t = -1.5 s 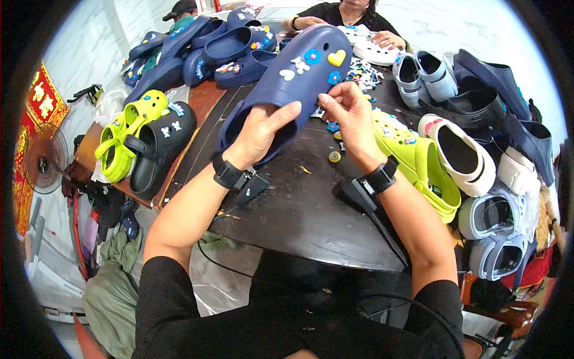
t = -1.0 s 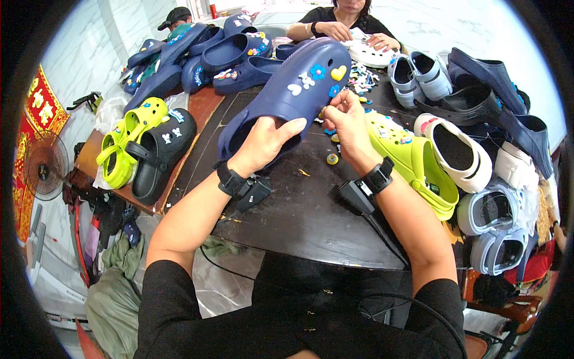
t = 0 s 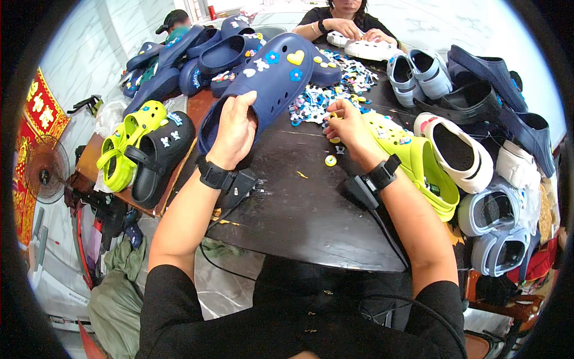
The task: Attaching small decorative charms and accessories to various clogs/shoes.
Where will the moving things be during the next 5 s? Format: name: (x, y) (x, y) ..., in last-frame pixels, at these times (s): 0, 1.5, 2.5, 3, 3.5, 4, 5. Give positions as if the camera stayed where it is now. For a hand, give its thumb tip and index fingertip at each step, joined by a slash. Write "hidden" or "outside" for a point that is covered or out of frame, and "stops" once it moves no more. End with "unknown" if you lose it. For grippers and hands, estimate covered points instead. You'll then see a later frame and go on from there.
navy blue clog: (260, 90) (280, 107) (281, 104) (273, 95) (261, 100) (266, 109) (256, 97)
yellow heart charm: (295, 57) (333, 108) (321, 149) stops
blue flower charm: (296, 74) (321, 112) (329, 117) (327, 131) (327, 131) hidden hidden
blue flower charm: (272, 57) (312, 90) (320, 88) (308, 76) (309, 86) (324, 106) (322, 129)
white bear charm: (261, 65) (300, 93) (309, 93) (296, 82) (300, 90) (316, 110) (294, 86)
white heart charm: (249, 73) (288, 98) (295, 100) (282, 90) (292, 97) (308, 116) (286, 92)
left hand: (252, 91)/(261, 81) (291, 129)/(289, 97) (295, 133)/(293, 98) (287, 124)/(288, 91) (292, 131)/(281, 102) (300, 146)/(297, 105) (289, 123)/(280, 97)
right hand: (329, 121)/(329, 112) (336, 106)/(339, 102) (327, 100)/(338, 115) (329, 100)/(335, 103) (332, 113)/(335, 115) (324, 97)/(328, 115) (326, 104)/(329, 115)

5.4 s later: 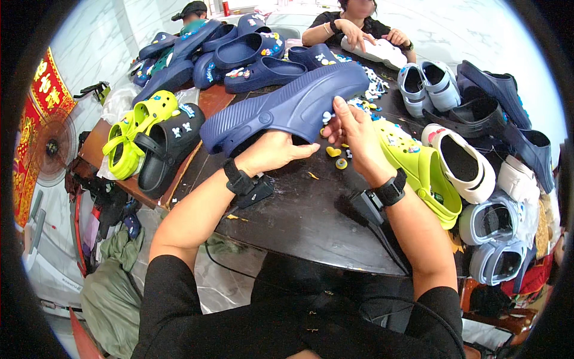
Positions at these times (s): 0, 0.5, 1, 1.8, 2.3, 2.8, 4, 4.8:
navy blue clog: (287, 105) (278, 95) (286, 106) (256, 86) (245, 87) (249, 92) (255, 94) (257, 94)
white heart charm: (326, 118) (305, 91) (325, 126) hidden hidden hidden hidden hidden
left hand: (317, 147)/(318, 115) (309, 127)/(299, 103) (317, 145)/(311, 113) (263, 86)/(268, 74) (245, 79)/(250, 75) (252, 81)/(257, 78) (264, 87)/(268, 84) (269, 88)/(273, 85)
right hand: (336, 100)/(331, 121) (331, 125)/(341, 124) (321, 106)/(325, 131) (330, 138)/(331, 135) (349, 135)/(347, 127) (361, 119)/(361, 111) (365, 131)/(359, 125) (361, 117)/(363, 113)

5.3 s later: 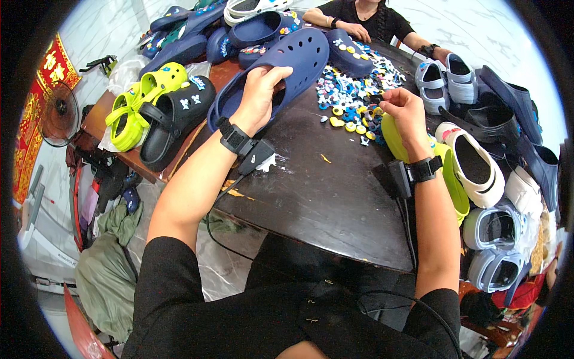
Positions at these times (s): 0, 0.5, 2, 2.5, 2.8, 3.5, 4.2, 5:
navy blue clog: (274, 72) (274, 71) (275, 73) (277, 72) (289, 74) (308, 88) (309, 85) (314, 82)
red and yellow fries charm: (382, 96) (380, 91) (380, 94) (379, 95) (378, 87) (368, 89) (371, 87) (374, 86)
left hand: (288, 68)/(292, 64) (289, 68)/(293, 66) (290, 69)/(293, 67) (291, 70)/(296, 68) (303, 83)/(306, 71) (323, 116)/(329, 81) (324, 117)/(329, 78) (322, 119)/(323, 78)
right hand: (382, 104)/(382, 98) (389, 94)/(387, 89) (386, 98)/(384, 89) (383, 97)/(385, 95) (382, 90)/(384, 87) (372, 90)/(376, 89) (374, 88)/(378, 90) (378, 86)/(395, 68)

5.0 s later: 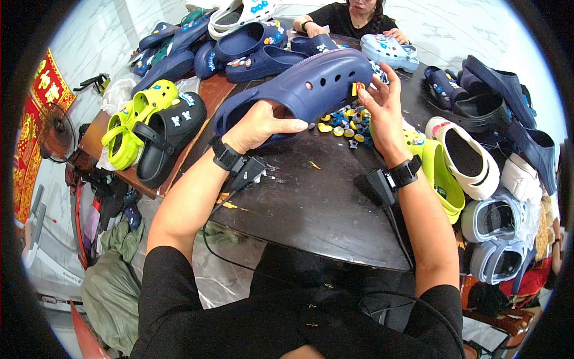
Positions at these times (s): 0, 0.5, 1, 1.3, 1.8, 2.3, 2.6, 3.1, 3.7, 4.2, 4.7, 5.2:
navy blue clog: (296, 92) (298, 94) (300, 95) (303, 95) (292, 66) (263, 69) (265, 71) stops
red and yellow fries charm: (357, 89) (358, 88) (360, 89) (361, 90) (328, 40) (298, 35) (301, 39) (309, 47) (307, 48) (304, 47) (299, 46) (298, 49)
left hand: (306, 127)/(305, 86) (305, 123)/(307, 86) (307, 128)/(310, 88) (307, 132)/(313, 94) (286, 95)/(284, 70) (277, 83)/(270, 62) (279, 86)/(274, 65) (283, 91)/(278, 71) (281, 90)/(278, 71) (278, 88)/(275, 71) (273, 87)/(267, 68) (270, 88)/(264, 71)
right hand: (361, 89)/(377, 69) (358, 88)/(375, 63) (361, 89)/(379, 66) (361, 88)/(380, 67) (339, 113)/(344, 92) (348, 137)/(345, 130) (348, 133)/(346, 130) (345, 133)/(342, 126) (344, 136)/(341, 124) (342, 142)/(339, 130) (337, 145)/(338, 136) (336, 144)/(336, 137)

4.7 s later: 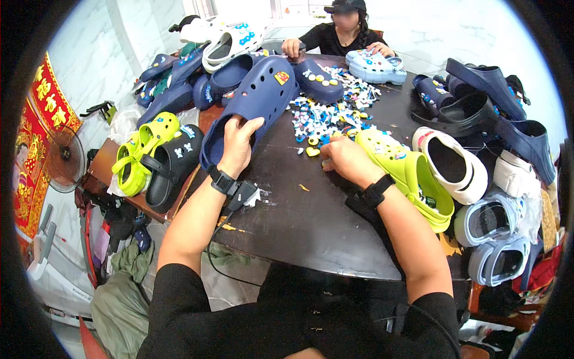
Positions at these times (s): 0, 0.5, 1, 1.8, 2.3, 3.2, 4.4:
navy blue clog: (251, 108) (254, 107) (248, 108) (246, 112) (254, 108) (278, 115) (280, 118)
red and yellow fries charm: (282, 77) (282, 80) (278, 80) (283, 83) (291, 79) (329, 96) (337, 106)
round yellow charm: hidden hidden hidden (330, 141) (328, 124) (331, 115) (333, 121)
left hand: (261, 119)/(256, 101) (259, 120)/(254, 103) (257, 120)/(252, 104) (265, 123)/(263, 109) (267, 123)/(266, 103) (293, 148)/(288, 111) (295, 160)/(293, 118)
right hand: (327, 166)/(327, 157) (326, 165)/(326, 159) (327, 166)/(325, 159) (328, 145)/(332, 141) (328, 129)/(331, 124) (333, 116)/(341, 112) (331, 122)/(355, 96)

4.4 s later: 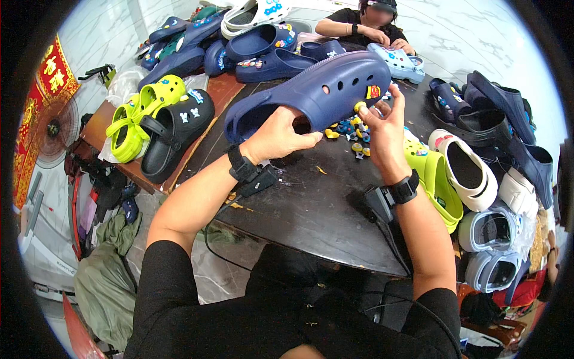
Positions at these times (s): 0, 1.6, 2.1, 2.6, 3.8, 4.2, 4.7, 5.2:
navy blue clog: (310, 93) (292, 81) (268, 90) (287, 94) (293, 97) (291, 103) (286, 103) (287, 106)
red and yellow fries charm: (373, 92) (333, 59) (322, 77) (340, 77) hidden hidden hidden hidden
round yellow charm: (361, 107) (330, 83) (314, 92) (334, 95) hidden hidden hidden hidden
white bunny charm: hidden hidden hidden (346, 132) (354, 97) (352, 105) (345, 90) (337, 75)
left hand: (321, 140)/(324, 95) (260, 67)/(284, 62) (288, 86)/(294, 78) (306, 98)/(308, 86) (320, 130)/(314, 94) (322, 141)/(322, 111) (314, 146)/(326, 112) (311, 151)/(326, 116)
right hand: (360, 107)/(385, 86) (359, 140)/(357, 137) (354, 133)/(357, 129) (353, 138)/(348, 129) (360, 102)/(356, 93) (354, 107)/(357, 98) (359, 108)/(377, 67) (354, 115)/(363, 74)

